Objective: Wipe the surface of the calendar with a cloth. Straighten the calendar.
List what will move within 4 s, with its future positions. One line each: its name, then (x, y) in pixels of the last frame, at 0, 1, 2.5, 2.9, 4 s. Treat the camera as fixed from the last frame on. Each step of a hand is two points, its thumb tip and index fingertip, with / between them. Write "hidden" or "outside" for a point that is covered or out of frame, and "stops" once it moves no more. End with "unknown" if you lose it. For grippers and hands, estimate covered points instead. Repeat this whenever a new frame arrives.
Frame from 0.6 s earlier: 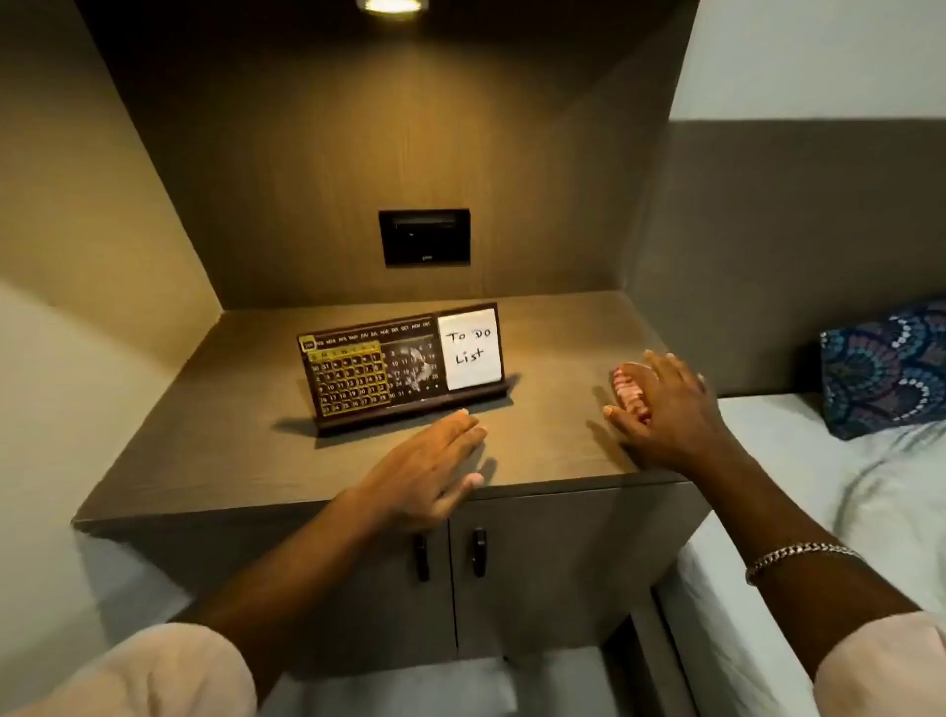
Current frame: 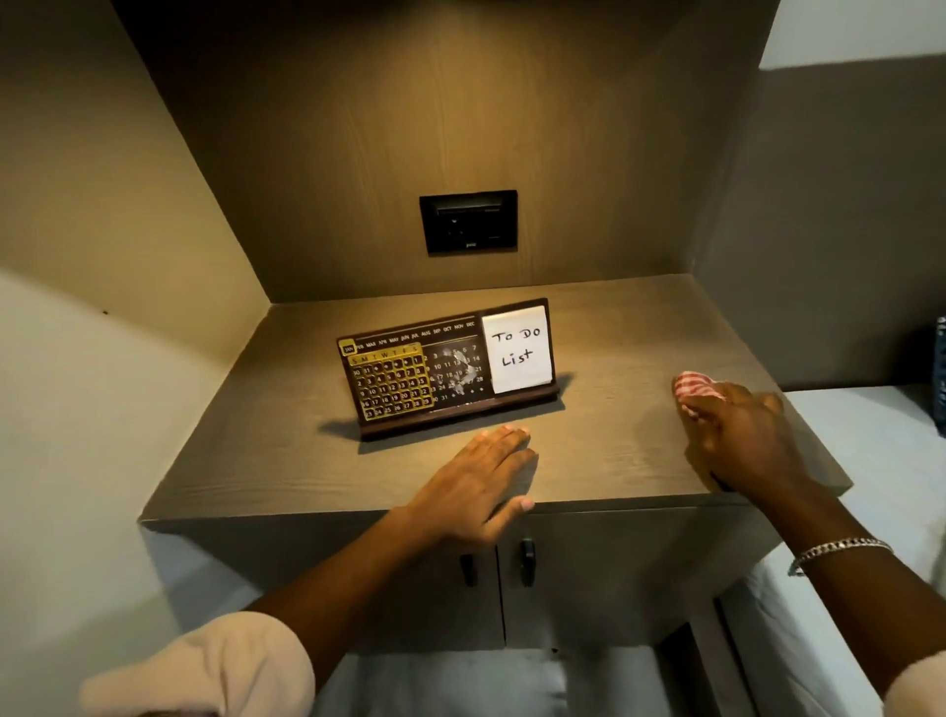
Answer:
brown desk calendar with to-do note: (449, 367) (452, 374) (465, 377) (471, 383) (471, 386)
red and white striped cloth: (698, 393) (476, 369) (473, 376) (488, 384) (482, 376)
left hand: (533, 500)/(534, 441) (380, 386)/(429, 307) (400, 395)/(441, 315) (406, 400)/(446, 320) (413, 407)/(451, 325)
right hand: (692, 424)/(691, 392) (469, 393)/(478, 359) (457, 386)/(468, 377) (481, 382)/(487, 382) (476, 385)/(481, 372)

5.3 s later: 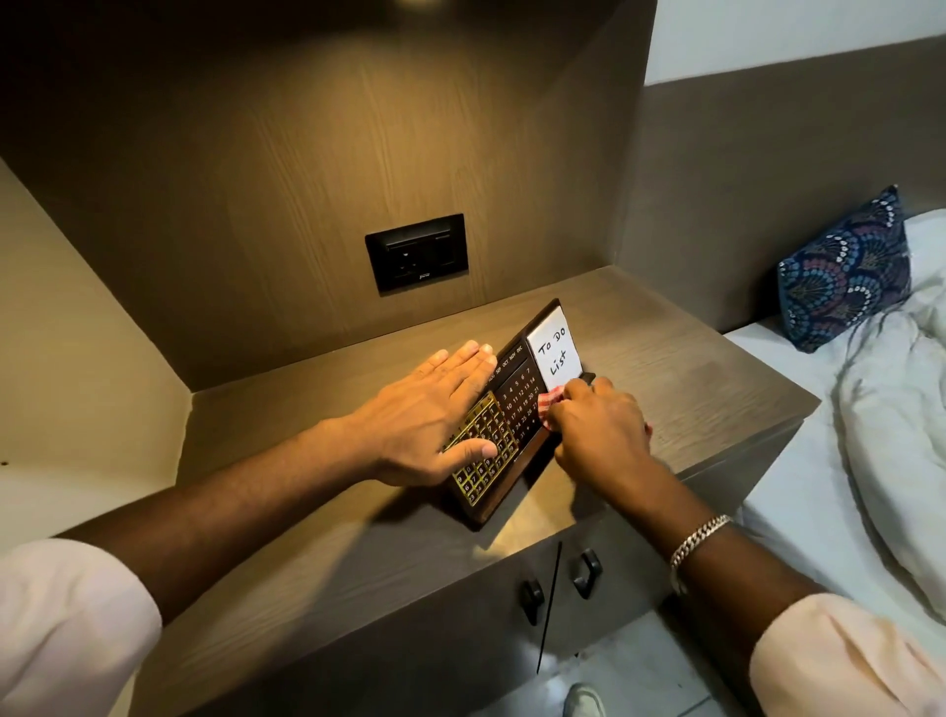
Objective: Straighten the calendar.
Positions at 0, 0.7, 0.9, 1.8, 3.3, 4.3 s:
brown desk calendar with to-do note: (513, 412) (522, 414) (527, 417) stops
red and white striped cloth: (551, 407) (532, 450) (551, 435) hidden (636, 386) (759, 375)
left hand: (497, 446)/(493, 351) (504, 444)/(500, 353) (512, 444)/(508, 354) (513, 443)/(513, 355) (515, 436)/(515, 351) (494, 494)/(464, 479)
right hand: (548, 432)/(550, 407) (535, 470)/(526, 455) (554, 447)/(549, 442) (564, 460)/(549, 438) (633, 362)/(623, 350) (610, 359)/(584, 373)

